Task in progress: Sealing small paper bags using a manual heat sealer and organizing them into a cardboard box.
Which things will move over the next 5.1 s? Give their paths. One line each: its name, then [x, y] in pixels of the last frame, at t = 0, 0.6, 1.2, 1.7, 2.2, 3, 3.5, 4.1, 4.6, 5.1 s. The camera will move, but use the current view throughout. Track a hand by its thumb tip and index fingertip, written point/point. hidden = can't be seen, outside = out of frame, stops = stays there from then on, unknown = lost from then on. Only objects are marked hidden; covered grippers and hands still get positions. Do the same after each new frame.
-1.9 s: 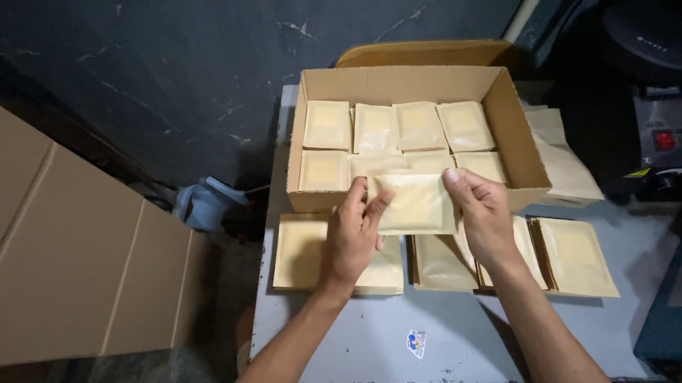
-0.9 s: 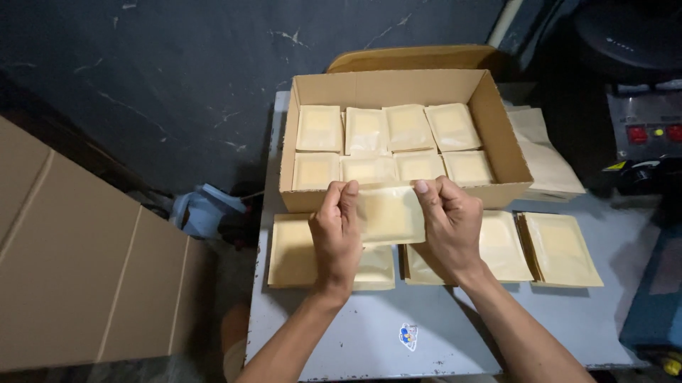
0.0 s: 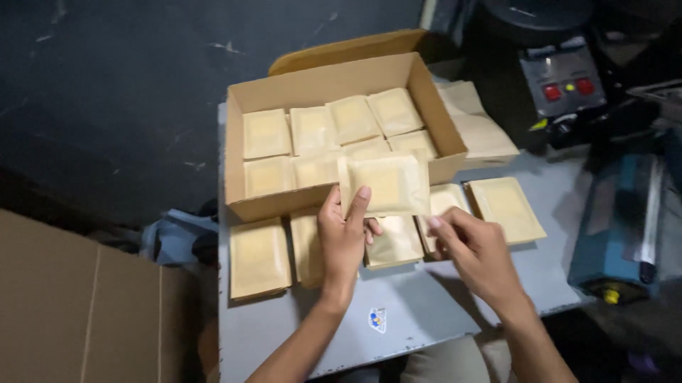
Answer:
small tan paper bag: [386, 186] [566, 217] [629, 199] [628, 196] [630, 196] [619, 197] stops
blue manual heat sealer: [622, 223] [622, 223] [627, 224] [621, 222] [625, 222] [635, 222] [640, 220] [643, 219] [641, 219] [636, 219]
left hand: [364, 191]/[365, 194] [544, 205]/[539, 220] [605, 188]/[608, 205] [609, 181]/[601, 199] [593, 188]/[588, 173] [588, 207]/[580, 180] [587, 209]/[579, 181] [587, 213]/[579, 181] [589, 212]/[581, 181] [593, 212]/[582, 180]
right hand: [430, 217]/[430, 240] outside outside outside outside outside stops

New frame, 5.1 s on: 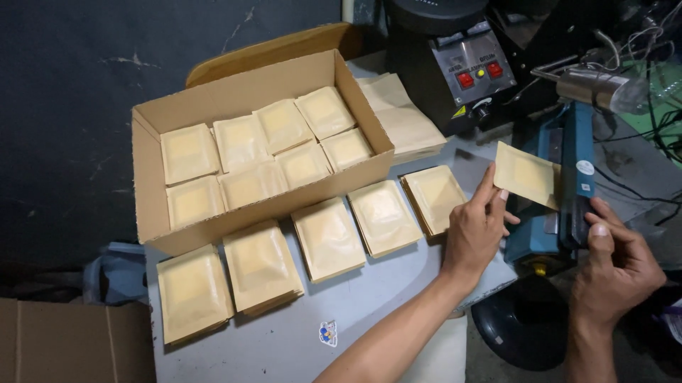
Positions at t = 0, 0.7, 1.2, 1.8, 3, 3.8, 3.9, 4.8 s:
blue manual heat sealer: [561, 184] [572, 180] [579, 181] [576, 182] [563, 183] [571, 181] stops
left hand: [505, 194]/[495, 162] [510, 176]/[512, 167] [502, 157]/[496, 164] [513, 139]/[503, 137] [488, 175]/[490, 155] [496, 177]/[495, 154] stops
right hand: [595, 218]/[591, 216] [647, 203]/[626, 193] [644, 197]/[631, 187] [612, 225]/[606, 212] [596, 226]/[591, 217] [607, 225]/[601, 213] stops

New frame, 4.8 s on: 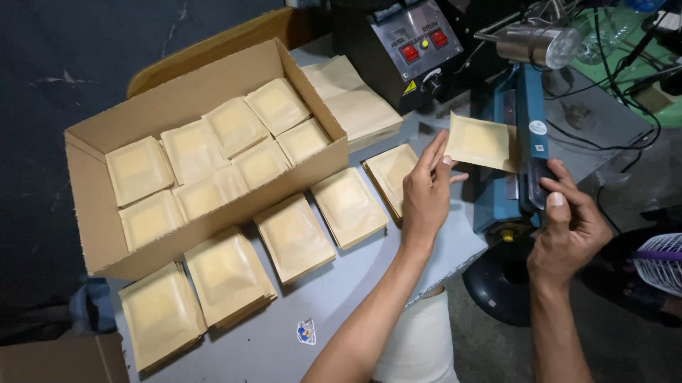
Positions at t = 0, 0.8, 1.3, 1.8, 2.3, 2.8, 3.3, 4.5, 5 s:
small tan paper bag: [483, 143] [479, 144] [471, 150] [366, 176] [279, 229] [224, 236] [222, 240] [236, 257] [222, 276]
blue manual heat sealer: [519, 149] [519, 147] [523, 145] [499, 167] stops
left hand: [445, 159]/[444, 131] [450, 153]/[435, 132] [440, 167]/[426, 143] [338, 210]/[320, 191] [254, 212]/[248, 195] [202, 203]/[207, 201] [208, 222]/[205, 232] [217, 230]/[222, 234] [221, 225]/[240, 218]
right hand: [552, 193]/[549, 180] [553, 192]/[549, 178] [595, 164]/[577, 155] [399, 189]/[413, 141] [239, 178]/[258, 183] [237, 197]/[236, 187] [237, 196]/[240, 204] [239, 219]/[242, 223] [231, 245]/[227, 237]

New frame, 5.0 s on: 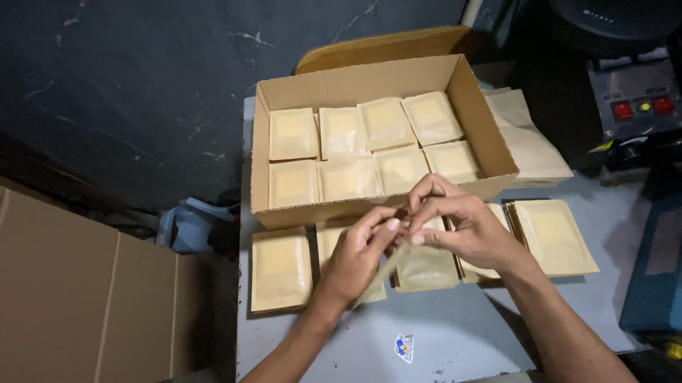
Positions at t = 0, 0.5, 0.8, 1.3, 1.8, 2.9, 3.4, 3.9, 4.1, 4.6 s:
small tan paper bag: [384, 268] [399, 257] [376, 236] [390, 248] [406, 262] [366, 206] [390, 180] [385, 177] [385, 179] [374, 200]
left hand: [398, 221]/[409, 220] [392, 220]/[389, 239] [351, 201]/[361, 219] [381, 216]/[378, 228] [401, 227]/[397, 238] [335, 198]/[358, 204] [384, 215]/[384, 225] [376, 213]/[377, 219] [374, 212]/[375, 225] [356, 207]/[354, 209]
right hand: [406, 244]/[405, 235] [401, 228]/[403, 221] [413, 213]/[413, 216] [417, 221]/[420, 226] [413, 216]/[420, 231] [386, 224]/[400, 245] [421, 188]/[413, 213] [409, 200]/[395, 207] [405, 203]/[396, 215] [400, 218]/[405, 220]

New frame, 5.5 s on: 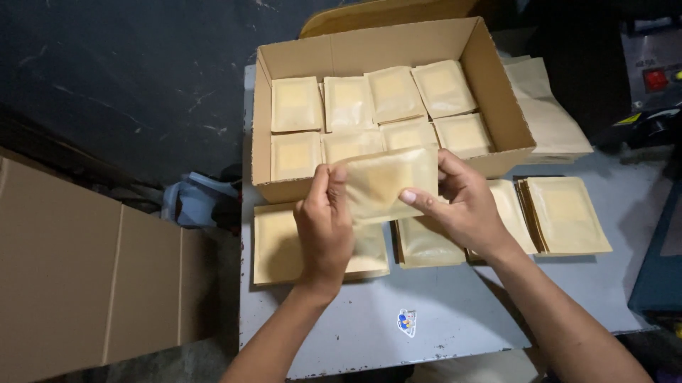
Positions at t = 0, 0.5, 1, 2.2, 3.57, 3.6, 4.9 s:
small tan paper bag: [388, 185] [391, 178] [391, 183] [522, 172] hidden hidden hidden
small tan paper bag: [464, 134] [464, 134] [464, 134] [464, 134] [464, 134] [464, 134] [471, 92]
left hand: [337, 174]/[345, 182] [342, 166]/[342, 153] [345, 171]/[347, 161] [431, 233]/[429, 211] [416, 213]/[418, 188] [409, 206]/[411, 180] [390, 195]/[386, 167]
right hand: [403, 195]/[413, 171] [437, 167]/[419, 178] [430, 165]/[436, 113] [545, 172]/[559, 157] [511, 178]/[517, 173] [509, 170]/[516, 166] [482, 91]/[489, 63]

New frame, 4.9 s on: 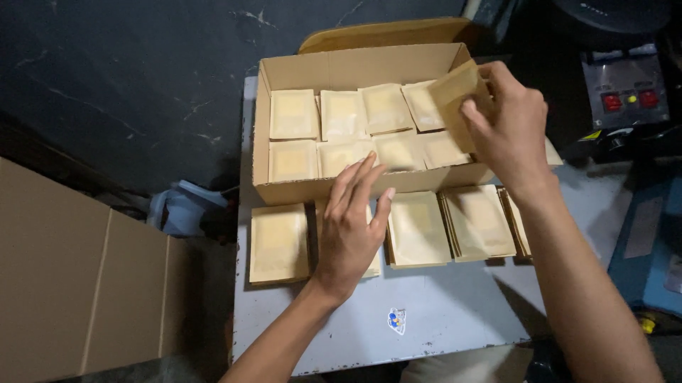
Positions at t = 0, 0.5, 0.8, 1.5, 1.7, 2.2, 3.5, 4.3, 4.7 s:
small tan paper bag: [460, 104] [408, 197] [396, 193] [393, 186] [412, 196] [468, 198] outside outside outside
blue manual heat sealer: [651, 243] [651, 243] [651, 243] [651, 243] [651, 243] [651, 243] outside outside outside
left hand: [389, 191]/[386, 165] [374, 177]/[380, 184] [369, 176]/[378, 187] [352, 178]/[361, 196] [373, 187]/[382, 203] [419, 178]/[427, 202] [665, 192]/[658, 218] [663, 201]/[652, 191] [657, 214]/[640, 189]
right hand: [469, 104]/[475, 80] [409, 180]/[411, 162] [426, 163]/[419, 182] [421, 181]/[419, 181] [452, 158]/[443, 187] [502, 220]/[489, 251] outside outside outside

